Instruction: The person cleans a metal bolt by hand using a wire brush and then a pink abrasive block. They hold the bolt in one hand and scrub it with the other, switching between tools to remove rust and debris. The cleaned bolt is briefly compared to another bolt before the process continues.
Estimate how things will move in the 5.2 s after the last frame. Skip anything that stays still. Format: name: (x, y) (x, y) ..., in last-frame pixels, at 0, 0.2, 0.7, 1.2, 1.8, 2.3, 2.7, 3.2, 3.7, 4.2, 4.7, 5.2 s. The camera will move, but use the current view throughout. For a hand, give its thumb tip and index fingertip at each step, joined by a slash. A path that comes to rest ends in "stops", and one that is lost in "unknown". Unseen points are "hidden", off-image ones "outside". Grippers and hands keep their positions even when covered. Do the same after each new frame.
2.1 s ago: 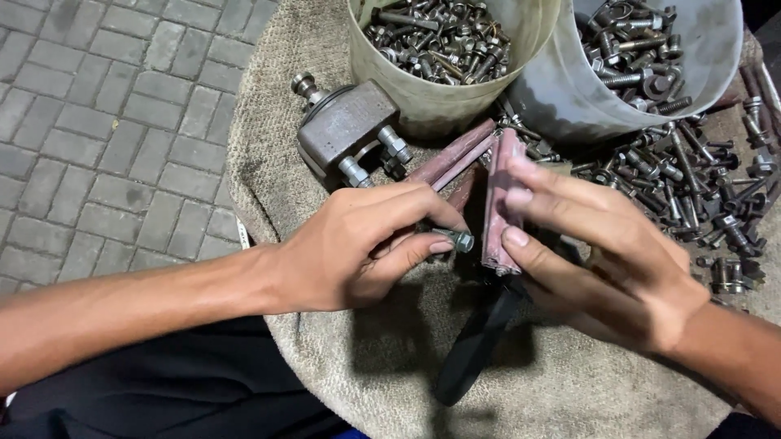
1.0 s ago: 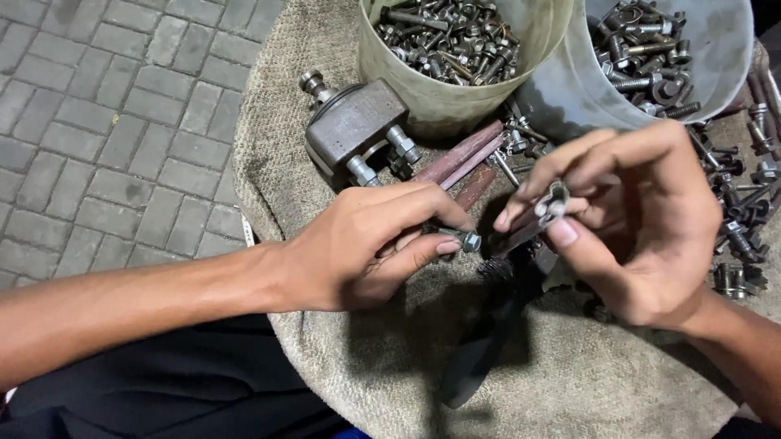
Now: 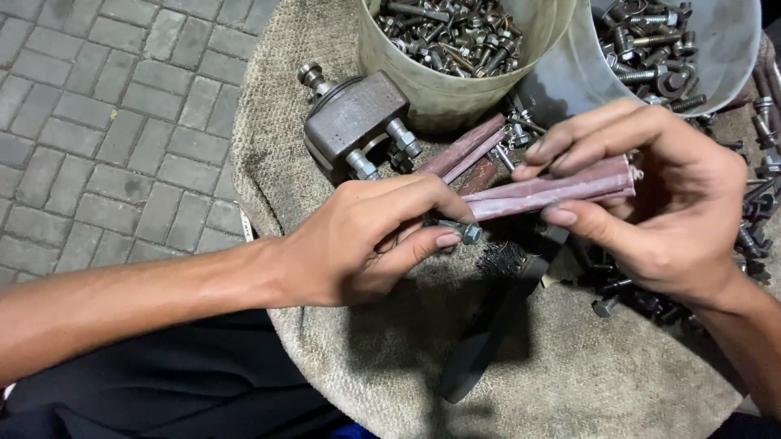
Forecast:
small hex-head metal bolt: (464, 230) (464, 231) (467, 238) (468, 228) (470, 251) (469, 253) (470, 249) (467, 238) (467, 237) (467, 237) (464, 236) (469, 249)
pink rolled abrasive block: (552, 190) (547, 187) (539, 193) (540, 200) (531, 233) (508, 239) (564, 226) (557, 177) (576, 179) (602, 237) (552, 221) (526, 226)
left hand: (449, 236)/(463, 217) (449, 233)/(463, 217) (454, 246)/(465, 228) (453, 240)/(461, 222) (447, 250)/(463, 244) (454, 261)/(463, 242) (451, 254)/(463, 239) (454, 249)/(464, 231) (452, 248)/(462, 229) (451, 246)/(460, 233) (450, 247)/(459, 235) (452, 249)/(467, 242)
right hand: (543, 212)/(566, 161) (549, 209)/(563, 157) (567, 208)/(556, 141) (528, 213)/(542, 184) (560, 313)/(520, 247) (500, 283)/(490, 271) (654, 246)/(535, 219) (562, 223)/(553, 129) (559, 199)/(531, 172) (585, 264)/(559, 217) (590, 331)/(542, 255) (513, 264)/(489, 199)

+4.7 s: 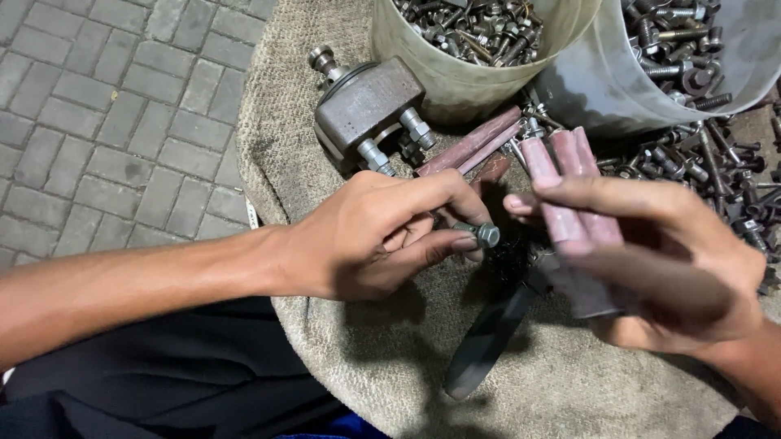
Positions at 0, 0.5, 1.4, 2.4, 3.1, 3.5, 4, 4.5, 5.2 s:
small hex-head metal bolt: (482, 234) (488, 248) (483, 250) (488, 251) (493, 239) (487, 243) (480, 243) stops
pink rolled abrasive block: (576, 222) (543, 225) (537, 222) (528, 251) (507, 220) (540, 235) (539, 216) (542, 222) (515, 201)
left hand: (467, 245)/(477, 232) (469, 246)/(485, 241) (426, 238)/(473, 248) (478, 254)/(487, 241) (484, 239)/(489, 238) (478, 248)/(491, 228) (472, 251)/(486, 234) (475, 251)/(487, 234) (469, 257)/(483, 235)
right hand: (613, 338)/(563, 257) (528, 264)/(504, 196) (517, 275)/(492, 180) (507, 311)/(506, 229) (490, 256)/(477, 210) (512, 286)/(528, 225) (514, 275)/(517, 213) (512, 266)/(525, 237) (483, 201)/(496, 271)

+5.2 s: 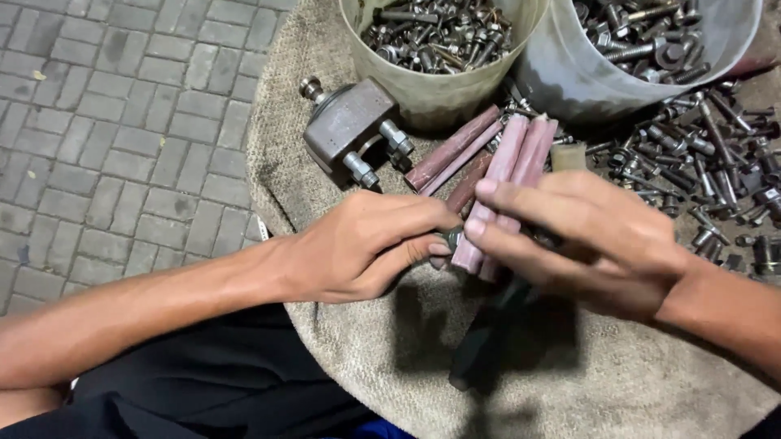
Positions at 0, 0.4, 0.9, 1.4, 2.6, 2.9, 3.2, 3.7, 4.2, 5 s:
pink rolled abrasive block: (504, 195) (482, 240) (486, 230) (489, 232) (496, 224) (500, 204) (486, 232) (478, 249) (473, 251) (484, 225)
left hand: (437, 249)/(456, 229) (437, 247)/(457, 236) (438, 251)/(452, 244) (439, 251)/(448, 249) (439, 251)/(453, 242) (438, 250)/(454, 239) (440, 251)/(451, 245) (436, 245)/(452, 236) (438, 247)/(452, 236) (440, 246)/(425, 247)
right hand: (470, 198)/(496, 266) (482, 274)/(464, 240) (479, 280)/(462, 239) (477, 281)/(464, 264) (462, 285)/(502, 273) (468, 276)/(473, 232) (465, 267)/(472, 266) (460, 276)/(475, 261) (466, 289)/(475, 252) (467, 286)/(466, 245)

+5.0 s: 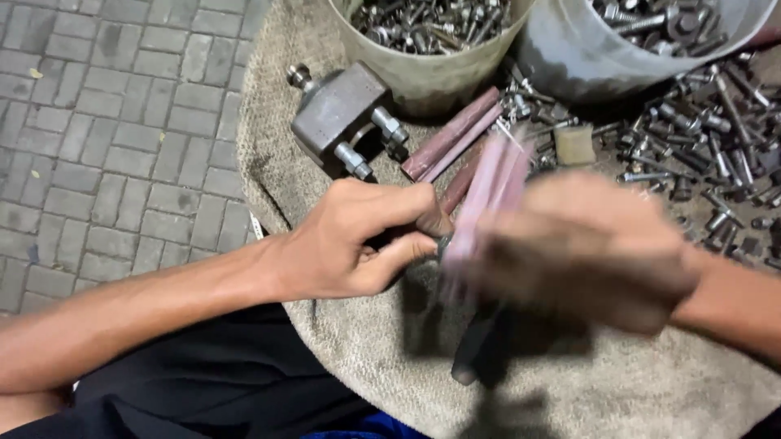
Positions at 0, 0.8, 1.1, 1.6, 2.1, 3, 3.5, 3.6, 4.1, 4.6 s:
small hex-head metal bolt: (442, 245) (453, 237) (460, 236) (444, 235) (445, 243) (453, 243) (443, 238) (441, 229) (437, 241) (437, 239)
pink rolled abrasive block: (484, 217) (617, 121) (533, 182) (491, 198) (486, 217) (691, 54) (477, 232) (476, 221) (481, 216) (471, 227)
left hand: (437, 242)/(422, 242) (448, 241)/(458, 231) (454, 242)/(470, 228) (443, 237)/(443, 236) (441, 238)/(437, 239) (442, 230)/(450, 234) (437, 232)/(437, 231) (436, 232)/(437, 230) (434, 236)/(431, 238) (432, 232)/(431, 235)
right hand: (467, 282)/(465, 239) (565, 188)/(532, 168) (510, 236)/(507, 246) (476, 263)/(473, 237) (466, 259)/(470, 236) (677, 105)/(647, 76) (464, 281)/(457, 248) (455, 277)/(453, 250) (458, 271)/(457, 244) (460, 272)/(453, 238)

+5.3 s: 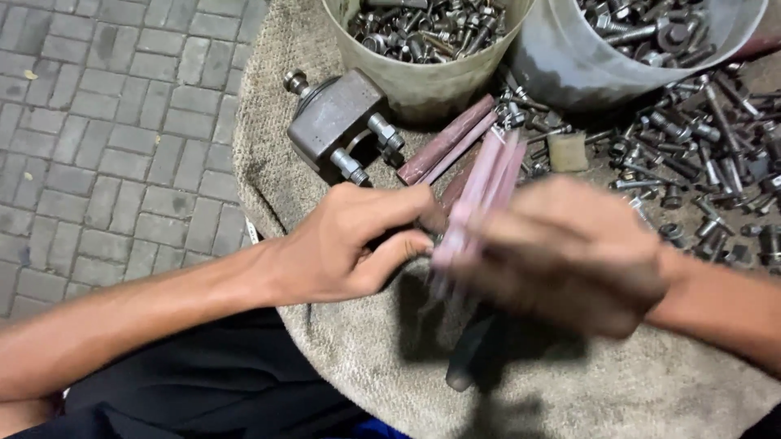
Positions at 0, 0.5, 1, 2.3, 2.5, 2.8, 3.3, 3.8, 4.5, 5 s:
pink rolled abrasive block: (478, 212) (475, 221) (472, 233) (462, 251) (455, 266) (458, 252) (459, 252) (467, 235) (459, 264) (464, 251)
left hand: (431, 238)/(433, 237) (431, 238)/(424, 239) (429, 239)/(435, 238) (428, 239)/(446, 233) (427, 243)/(435, 245) (428, 243)/(436, 243) (430, 242)/(457, 234) (424, 233)/(438, 235) (429, 243)/(440, 241) (429, 246)/(434, 247)
right hand: (455, 263)/(457, 237) (460, 272)/(455, 236) (462, 281)/(453, 246) (460, 256)/(436, 262) (479, 276)/(495, 270) (447, 274)/(440, 272) (450, 270)/(441, 272) (457, 252)/(451, 257) (470, 286)/(444, 283) (460, 273)/(451, 276)

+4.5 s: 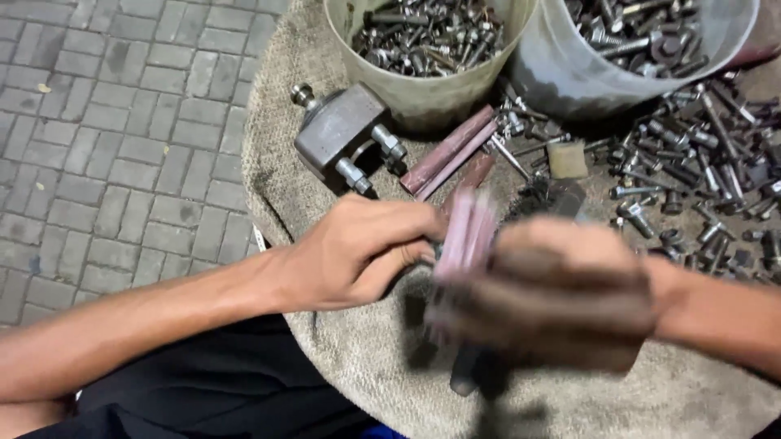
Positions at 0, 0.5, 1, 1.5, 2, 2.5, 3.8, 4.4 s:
pink rolled abrasive block: (459, 266) (464, 253) (469, 239) (475, 224) (480, 211) (486, 204) (529, 130) (493, 179)
left hand: (429, 245)/(440, 243) (430, 249)/(435, 249) (431, 252)/(436, 257) (431, 246)/(441, 247) (435, 246)/(436, 253) (434, 247)/(442, 240) (425, 245)/(445, 245) (439, 253)/(444, 228)
right hand: (470, 287)/(445, 284) (460, 275)/(451, 277) (460, 273)/(449, 273) (478, 288)/(486, 263) (496, 288)/(487, 276) (478, 280)/(480, 259) (534, 180)/(506, 149) (521, 241)/(471, 203)

